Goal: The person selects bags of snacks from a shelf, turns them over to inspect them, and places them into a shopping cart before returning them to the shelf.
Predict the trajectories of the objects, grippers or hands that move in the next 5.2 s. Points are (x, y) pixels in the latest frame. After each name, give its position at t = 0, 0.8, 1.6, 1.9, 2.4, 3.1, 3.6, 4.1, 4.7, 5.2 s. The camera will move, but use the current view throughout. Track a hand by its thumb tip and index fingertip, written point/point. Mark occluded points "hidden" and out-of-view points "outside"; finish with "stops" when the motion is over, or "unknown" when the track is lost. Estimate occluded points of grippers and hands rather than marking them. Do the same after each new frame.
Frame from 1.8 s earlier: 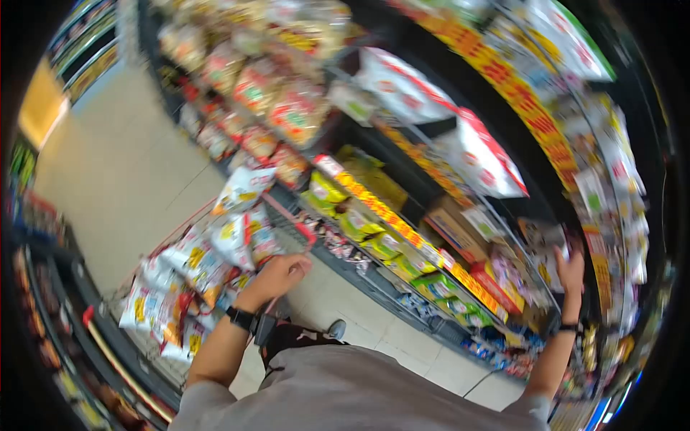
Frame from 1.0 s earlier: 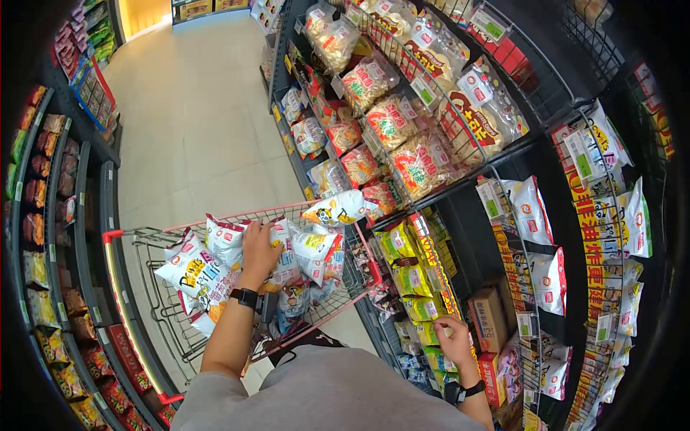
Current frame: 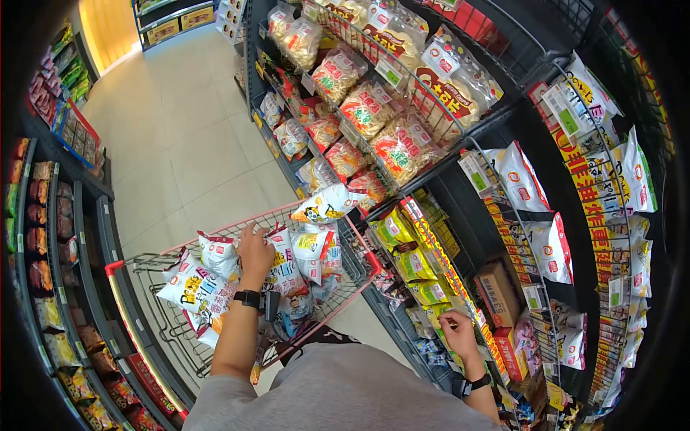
white snack bag with maroon trim: hidden hidden (593, 349) (581, 331) (596, 369) (571, 384) (580, 363) (599, 358) (597, 357) (573, 331)
white snack bag with maroon trim: (568, 336) (568, 336) (578, 351) (577, 355) (575, 359) (573, 352) (577, 358) (578, 376) stops
left hand: (267, 245)/(266, 232) (301, 241)/(306, 235) (567, 350)/(572, 347) (576, 310)/(579, 299) (583, 365)/(586, 352) (584, 345)/(588, 330) (596, 322)/(600, 302) (602, 343)/(606, 329) (594, 357)/(598, 351) (582, 326)/(584, 319)
right hand: (442, 320)/(441, 319) (551, 336)/(553, 332) (574, 359)/(589, 351) (573, 366)/(584, 360) (570, 369)/(581, 364) (568, 361)/(589, 351) (579, 364)/(590, 359) (576, 393)/(586, 395) stops

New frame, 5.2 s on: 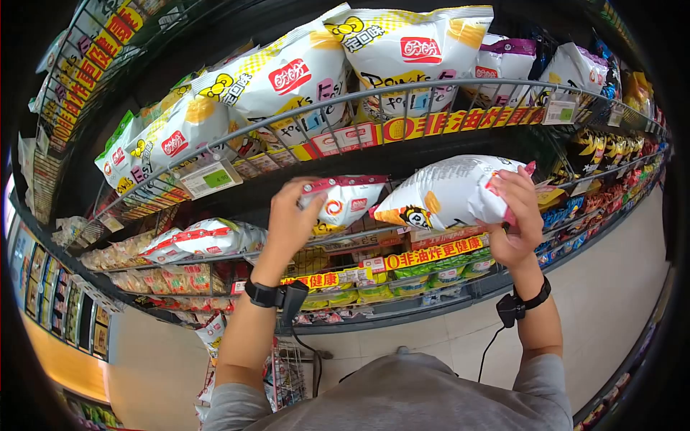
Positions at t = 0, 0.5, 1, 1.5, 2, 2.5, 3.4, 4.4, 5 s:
white snack bag with maroon trim: (343, 203) (327, 184) (307, 193) (310, 177) (385, 160) (385, 161) (379, 163) stops
white snack bag with maroon trim: (453, 194) (413, 193) (408, 197) (406, 197) (406, 200) (401, 200) (395, 199) stops
white snack bag with maroon trim: (212, 330) (212, 330) (212, 330) (212, 330) (212, 330) (212, 330) (212, 330) (210, 334) (255, 363)
left hand: (322, 197)/(318, 186) (305, 153)/(293, 144) (281, 157)/(272, 150) (267, 159)/(264, 153) (353, 158)/(347, 156) (355, 154)/(350, 148) (260, 418)/(259, 416) (194, 331)/(194, 331) (207, 348)/(208, 346)
right hand: (484, 214)/(497, 189) (408, 213)/(399, 194) (419, 214)/(422, 179) (430, 201)/(436, 171) (432, 204)/(439, 174) (427, 203)/(436, 174) (355, 365)/(354, 363) (348, 374)/(348, 372) (255, 363)/(251, 330)

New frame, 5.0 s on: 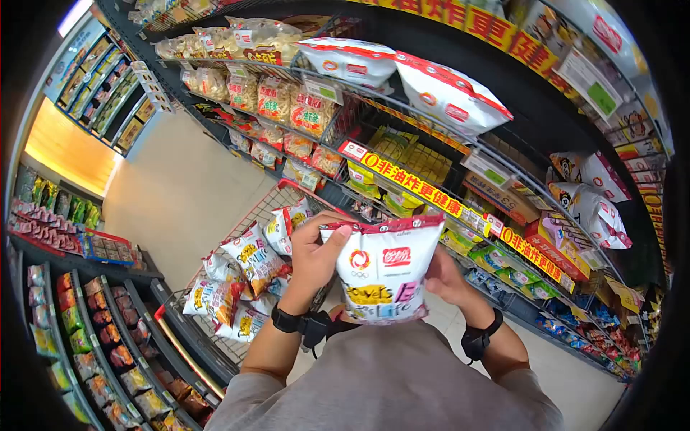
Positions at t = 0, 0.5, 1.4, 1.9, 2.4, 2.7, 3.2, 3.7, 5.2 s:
white snack bag with maroon trim: (384, 269) (445, 288) (414, 284) (399, 279) (417, 287) (456, 290) (539, 302) (549, 312) (472, 288)
left hand: (349, 228)/(349, 225) (447, 280)/(452, 246) (405, 301)/(420, 240) (387, 295)/(397, 234) (408, 297)/(421, 240) (456, 301)/(476, 250) (542, 289)/(536, 271) (561, 297)/(553, 285) (468, 266)/(471, 254)
right hand: (427, 287)/(414, 231) (472, 256)/(438, 256) unknown

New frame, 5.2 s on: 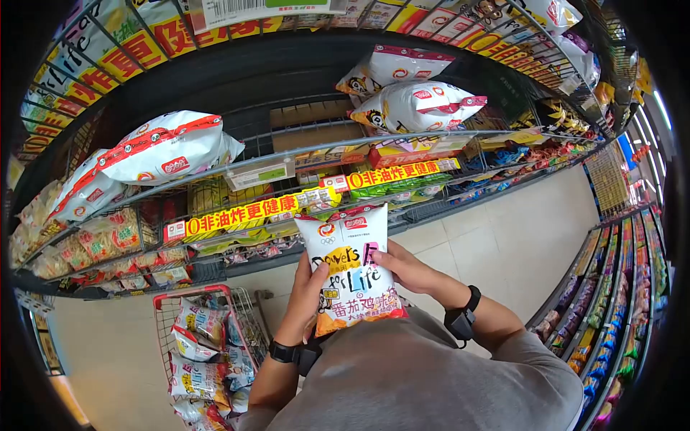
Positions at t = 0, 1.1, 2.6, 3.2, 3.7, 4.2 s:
white snack bag with maroon trim: (351, 269) (560, 136) (497, 110) stops
left hand: (325, 264)/(322, 246) (447, 105)/(444, 75) (454, 119)/(458, 93) (279, 371)/(273, 370) (196, 381)/(186, 391) (203, 387)/(181, 398)
right hand: (372, 253)/(361, 240) (581, 144)/(580, 107) (523, 149)/(529, 127) (364, 303)/(359, 301) (291, 352)/(287, 348) (302, 352)/(293, 347)

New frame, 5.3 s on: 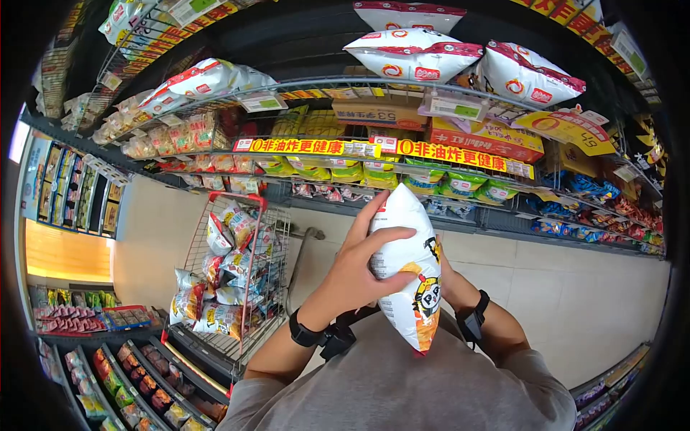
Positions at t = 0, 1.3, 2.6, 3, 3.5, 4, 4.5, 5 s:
white snack bag with maroon trim: (408, 267) (302, 202) hidden (638, 115) (610, 117) (615, 122) hidden hidden
right hand: (432, 224)/(385, 233) (291, 210)/(300, 180) unknown

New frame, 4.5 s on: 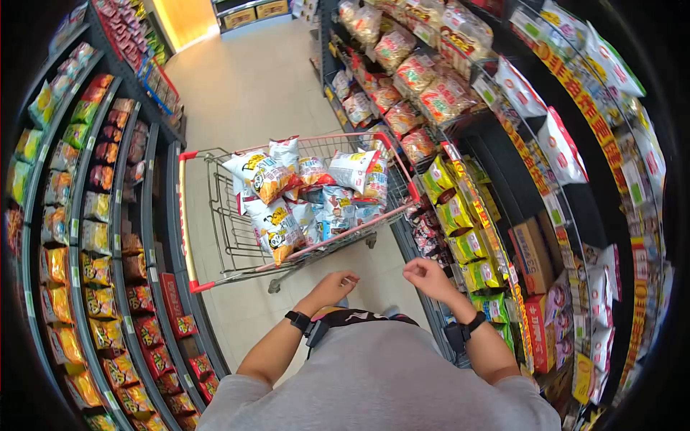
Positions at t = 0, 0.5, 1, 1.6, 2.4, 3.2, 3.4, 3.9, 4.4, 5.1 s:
white snack bag with red trim: (354, 170) (356, 166) (367, 159) (391, 173) (349, 183) (366, 181) (366, 181) (378, 181) (381, 185) (376, 160)
left hand: (352, 284)/(358, 278) (356, 258)/(357, 254) (357, 214)/(350, 192) (371, 195)/(378, 156) (331, 170)/(335, 174) (359, 156)/(363, 161) (360, 158)/(362, 163) (362, 164)/(371, 140) (376, 181)/(390, 156) (357, 153)/(366, 133)
right hand: (405, 275)/(407, 272) (358, 184)/(367, 183) (369, 172)/(370, 179) (396, 173)/(392, 179) (355, 187)/(385, 171) (386, 178)/(402, 175) (388, 180)/(402, 177) (413, 177)/(387, 173) (417, 180)/(385, 175) (405, 166)/(409, 164)

